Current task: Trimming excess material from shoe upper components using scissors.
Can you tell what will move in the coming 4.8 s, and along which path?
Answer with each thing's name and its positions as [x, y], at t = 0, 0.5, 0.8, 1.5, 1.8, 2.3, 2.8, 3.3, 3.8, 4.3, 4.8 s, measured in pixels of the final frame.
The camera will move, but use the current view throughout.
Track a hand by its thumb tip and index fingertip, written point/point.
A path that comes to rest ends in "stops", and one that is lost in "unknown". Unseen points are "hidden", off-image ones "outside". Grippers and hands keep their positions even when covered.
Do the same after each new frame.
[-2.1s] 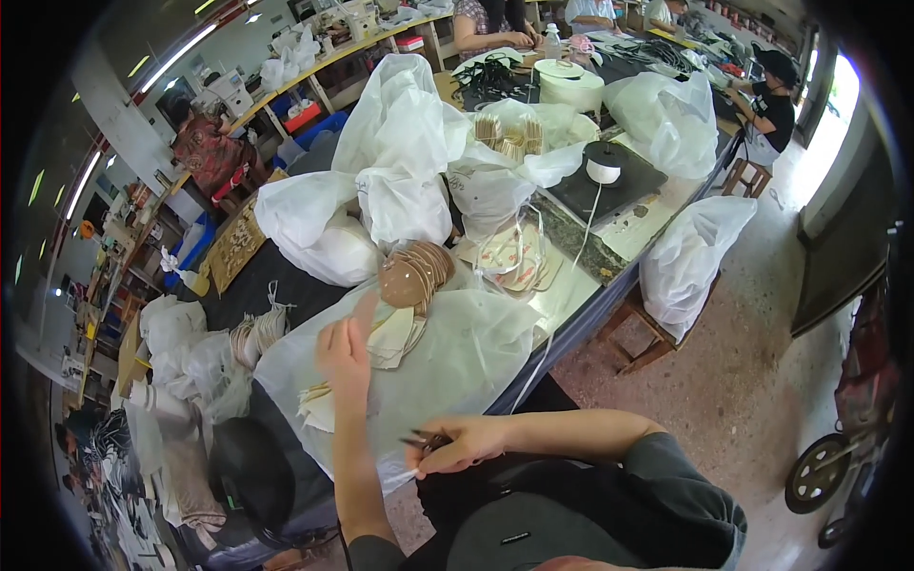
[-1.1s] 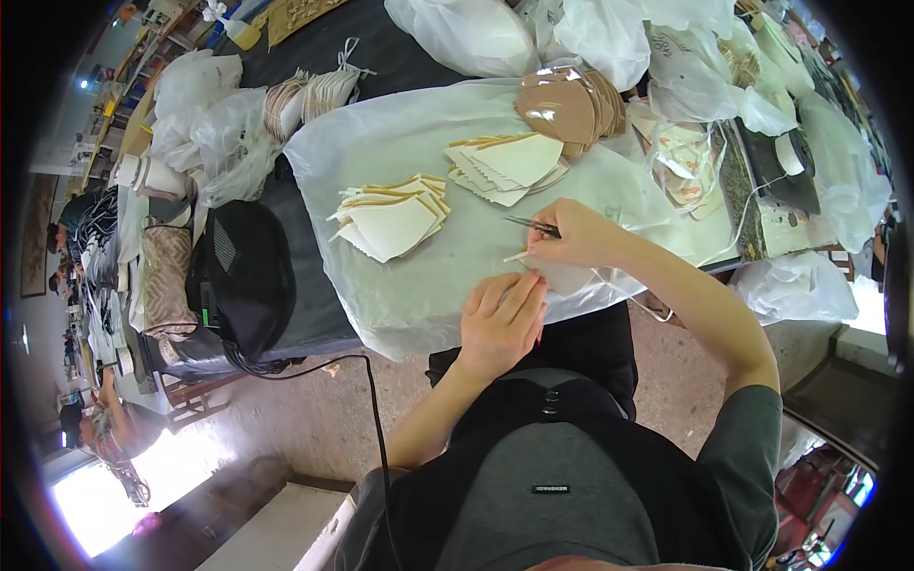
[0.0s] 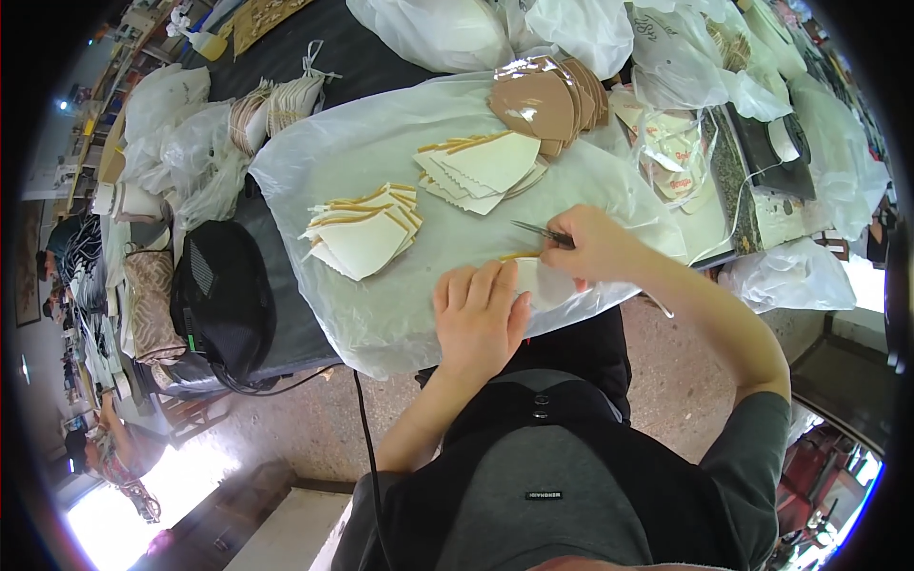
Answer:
black thread snips: [548, 234] [554, 265] [554, 265] [550, 264] [550, 263] [560, 263] [565, 255] [599, 216] [571, 277] [595, 274] [564, 313]
cream shoe upper piece: [536, 281] [528, 296] [526, 296] [526, 296] [526, 297] [530, 296] [532, 293] [532, 291] [525, 292] [531, 293] [532, 296]
thin white tape strip: [663, 307] [681, 275] [680, 276] [684, 276] [684, 276] [690, 267] [696, 257] [682, 291] stops
left hand: [520, 295]/[509, 263] [508, 303]/[502, 270] [500, 304]/[499, 286] [498, 300]/[512, 270] [510, 311]/[526, 276] [521, 308]/[536, 274] [528, 314]/[546, 276] [519, 316]/[539, 282] [517, 312]/[530, 286] [524, 306]/[533, 284] [527, 273]/[520, 270]
right hand: [549, 256]/[560, 262] [554, 278]/[563, 288] [553, 279]/[563, 290] [555, 278]/[567, 291] [556, 277]/[568, 290] [566, 277]/[569, 280] [577, 268]/[583, 278] [587, 243]/[599, 230] [570, 285]/[594, 280] [576, 284]/[589, 266] [578, 306]/[558, 287]

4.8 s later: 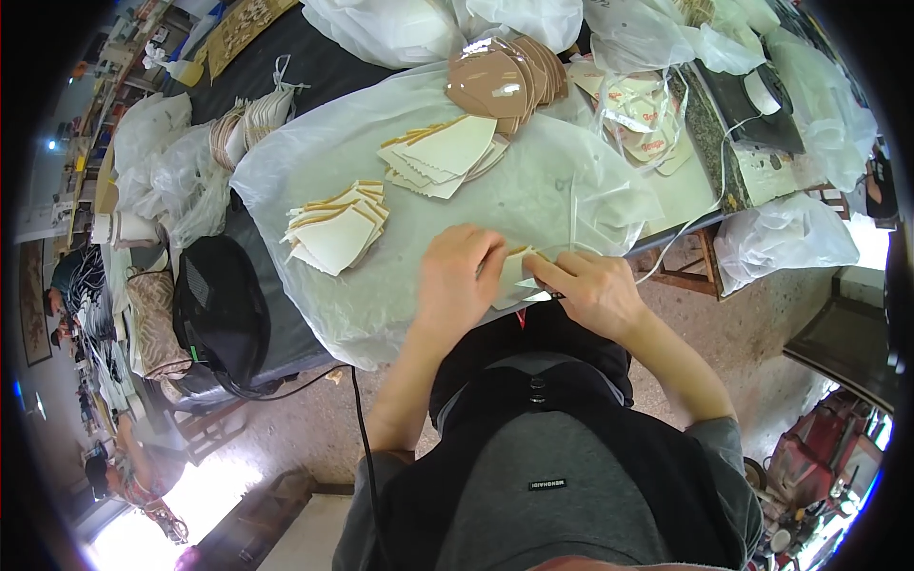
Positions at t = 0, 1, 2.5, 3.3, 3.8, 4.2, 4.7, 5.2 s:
black thread snips: [544, 290] [573, 251] [473, 215] [471, 216] [525, 199] [527, 222] [525, 230] [535, 223]
cream shoe upper piece: [511, 276] [322, 227] [316, 235] stops
cream shoe upper piece: [454, 144] [454, 144] [504, 263] [505, 258] [513, 253] [510, 259] stops
thin white tape strip: [665, 251] [680, 247] [652, 190] [648, 175] [654, 175] [661, 171] stops
left hand: [502, 252]/[494, 250] [309, 258]/[309, 224] [495, 292]/[489, 263] [486, 274]/[472, 253] [486, 268]/[475, 234] [489, 271]/[485, 236] [492, 274]/[493, 239] [512, 280]/[512, 240]
right hand: [560, 282]/[534, 264] [583, 245]/[580, 238] [476, 226]/[484, 222] [478, 230]/[494, 238] [525, 221]/[546, 230] [533, 233]/[547, 239] stops

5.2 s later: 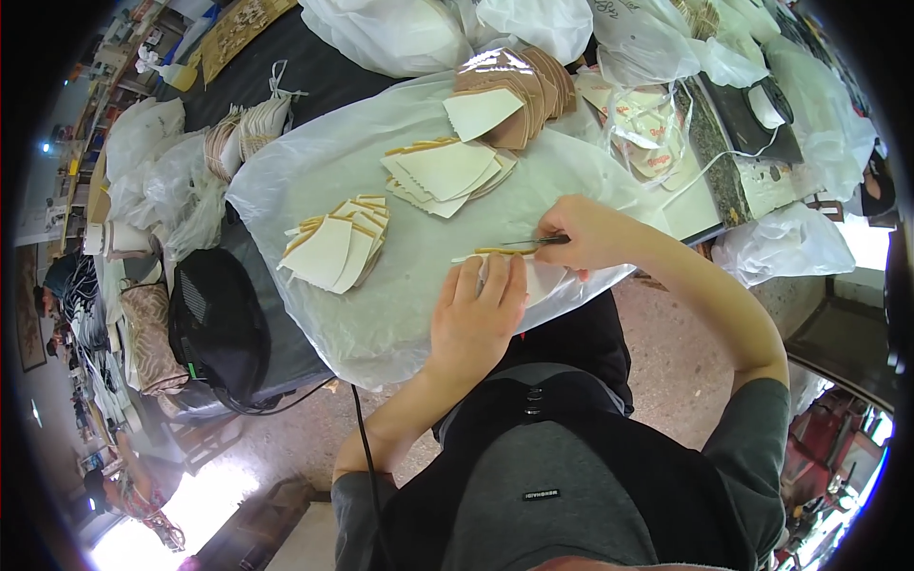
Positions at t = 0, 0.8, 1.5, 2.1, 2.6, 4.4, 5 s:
black thread snips: [540, 240] [552, 232] [580, 271] [551, 253] [538, 237] [569, 325] [551, 306]
cream shoe upper piece: [520, 278] [520, 276] [521, 279] [515, 280] [522, 282] [513, 337] [510, 341]
thin white tape strip: [674, 197] [671, 198] [655, 207] stops
left hand: [517, 297]/[518, 258] [518, 299]/[533, 256] [518, 311]/[513, 269] [509, 315]/[513, 272] [534, 313]/[523, 269] [523, 326]/[517, 324] [510, 326]/[506, 338]
right hand: [542, 256]/[554, 260] [558, 247]/[569, 251] [577, 272]/[596, 261] [553, 257]/[575, 257] [544, 246]/[538, 230] [543, 330]/[541, 326] [535, 314]/[531, 315]

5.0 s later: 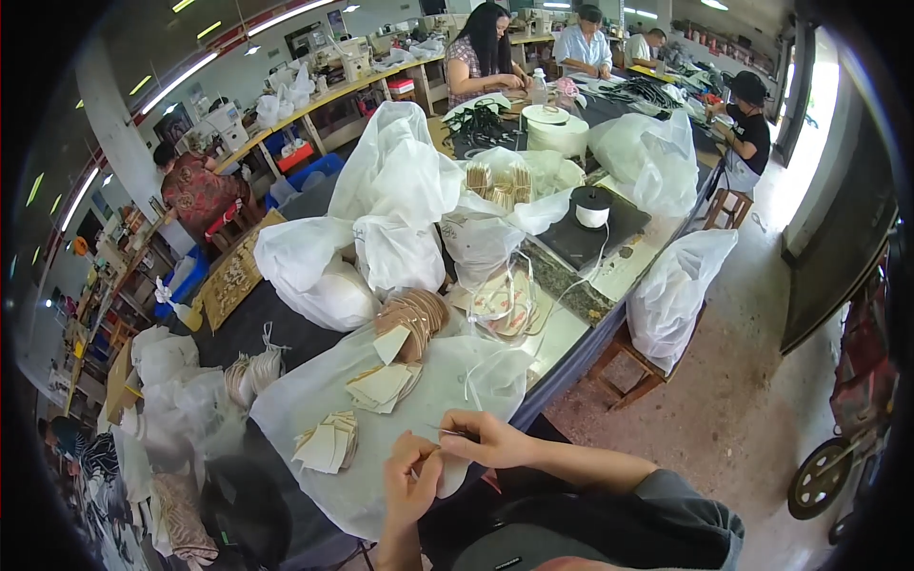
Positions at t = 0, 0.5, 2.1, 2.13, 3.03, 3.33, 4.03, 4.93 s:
black thread snips: [454, 433] [460, 429] [483, 389] [480, 386] [452, 379] [436, 387] [491, 393] [429, 409]
cream shoe upper piece: [447, 468] [437, 459] [310, 444] stops
cream shoe upper piece: [381, 384] [381, 384] [381, 384] [381, 384] [424, 428] [427, 426] [430, 429] [447, 433]
thin white tape strip: [493, 357] [493, 357] [493, 357] [493, 357] [493, 357] [512, 339] [560, 373] [524, 342]
left hand: [437, 455]/[437, 463] [422, 447]/[421, 454] [332, 417]/[317, 402] [346, 411]/[329, 393] [435, 448]/[427, 429] [443, 446]/[430, 427] [398, 468]/[391, 448] [454, 461]/[432, 442]
right hand: [443, 439]/[446, 443] [453, 434]/[456, 423] [469, 398]/[473, 391] [465, 392]/[470, 384] [465, 379]/[445, 360] [458, 384]/[452, 374] [472, 411]/[469, 411] [431, 420]/[442, 421]

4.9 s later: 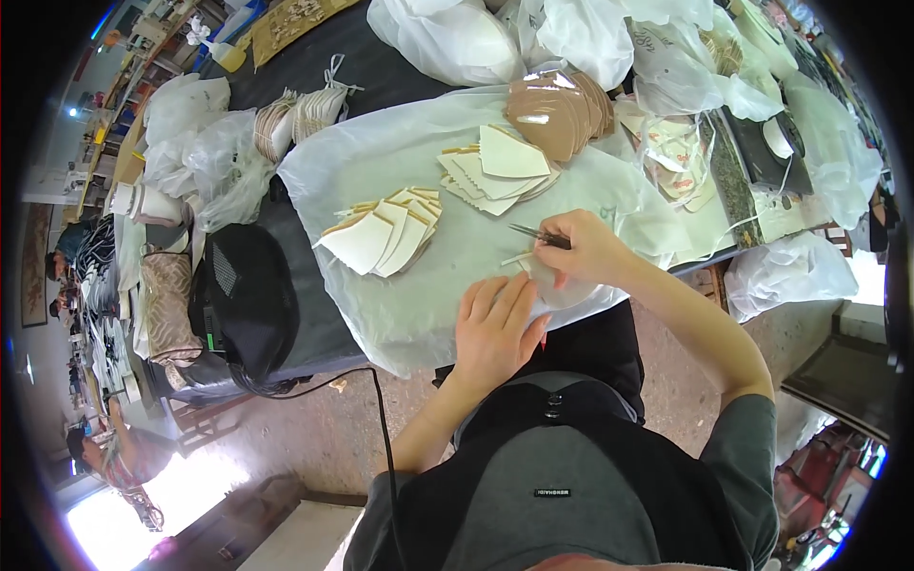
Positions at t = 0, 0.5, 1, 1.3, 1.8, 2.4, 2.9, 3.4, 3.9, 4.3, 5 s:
black thread snips: [543, 236] [556, 238] [571, 244] [566, 248] [582, 253] [589, 243] [629, 217] [592, 265] [629, 261] [592, 238] [571, 287]
cream shoe upper piece: [557, 281] [555, 281] [555, 280] [555, 281] [557, 282] [562, 276] [564, 278] [558, 280] [575, 269] [376, 243] [375, 242]
thin white tape strip: [714, 240] [715, 242] [715, 241] [717, 243] [720, 238] [722, 234] [730, 238] [730, 238] [730, 238] [744, 237] [757, 275]
left hand: [545, 317]/[532, 283] [542, 300]/[529, 265] [540, 292]/[531, 259] [548, 299]/[542, 261] [562, 305]/[555, 263] [571, 305]/[576, 264] [561, 309]/[576, 265] [555, 307]/[573, 265] [552, 297]/[571, 256] [383, 244]/[365, 206] [506, 181]/[490, 147]
right hand: [541, 252]/[550, 258] [551, 249]/[559, 258] [570, 258]/[579, 266] [569, 261]/[578, 269] [587, 261]/[595, 268] [595, 255]/[606, 264] [621, 237]/[630, 226] [591, 274]/[612, 274] [601, 265]/[623, 257] [594, 249]/[611, 239] [555, 295]/[553, 286]

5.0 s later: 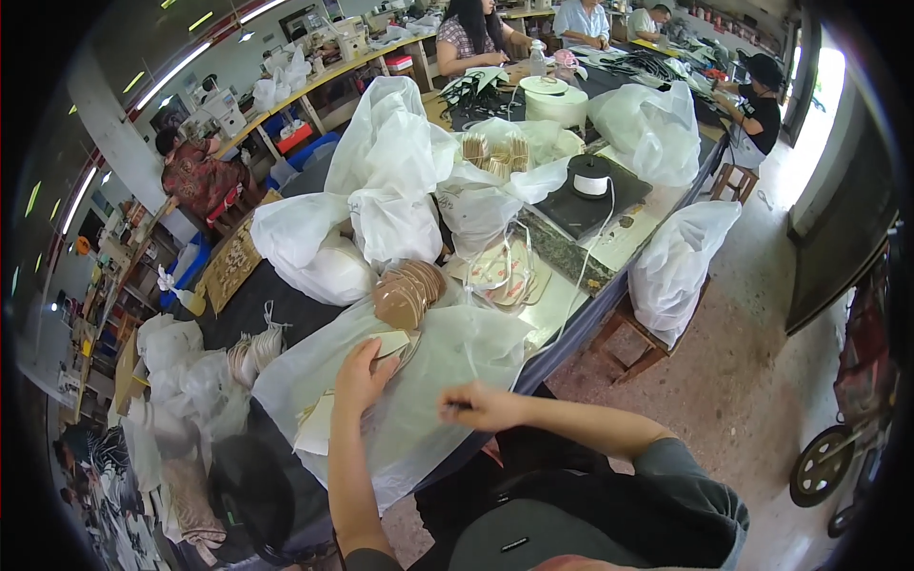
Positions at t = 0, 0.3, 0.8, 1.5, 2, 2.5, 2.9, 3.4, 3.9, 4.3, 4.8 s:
black thread snips: [456, 407] [448, 352] [462, 341] [441, 423] [380, 509] [439, 419] [425, 383] stops
cream shoe upper piece: [388, 344] [387, 342] [360, 365] [419, 411] [450, 408] [421, 417] [455, 415] [445, 418] stops
thin white tape strip: [568, 311] [562, 339] [561, 341] [520, 367] [493, 341] [476, 347] [487, 338] [482, 340] [484, 339] [484, 334] [491, 331]
left hand: [395, 358]/[379, 340] [394, 352]/[376, 336] [369, 361]/[363, 348] [398, 439]/[398, 441] [458, 431]/[441, 403] [410, 438]/[408, 440] [456, 434]/[440, 412] outside outside outside outside
right hand: [445, 417]/[443, 412] [439, 362]/[445, 365] [451, 354]/[453, 359] [438, 441]/[434, 433] [394, 529]/[383, 528] [434, 432]/[430, 429] [422, 389]/[425, 386] [420, 391]/[429, 392] [419, 393]/[424, 392] [415, 396]/[419, 392] [420, 394]/[427, 391]

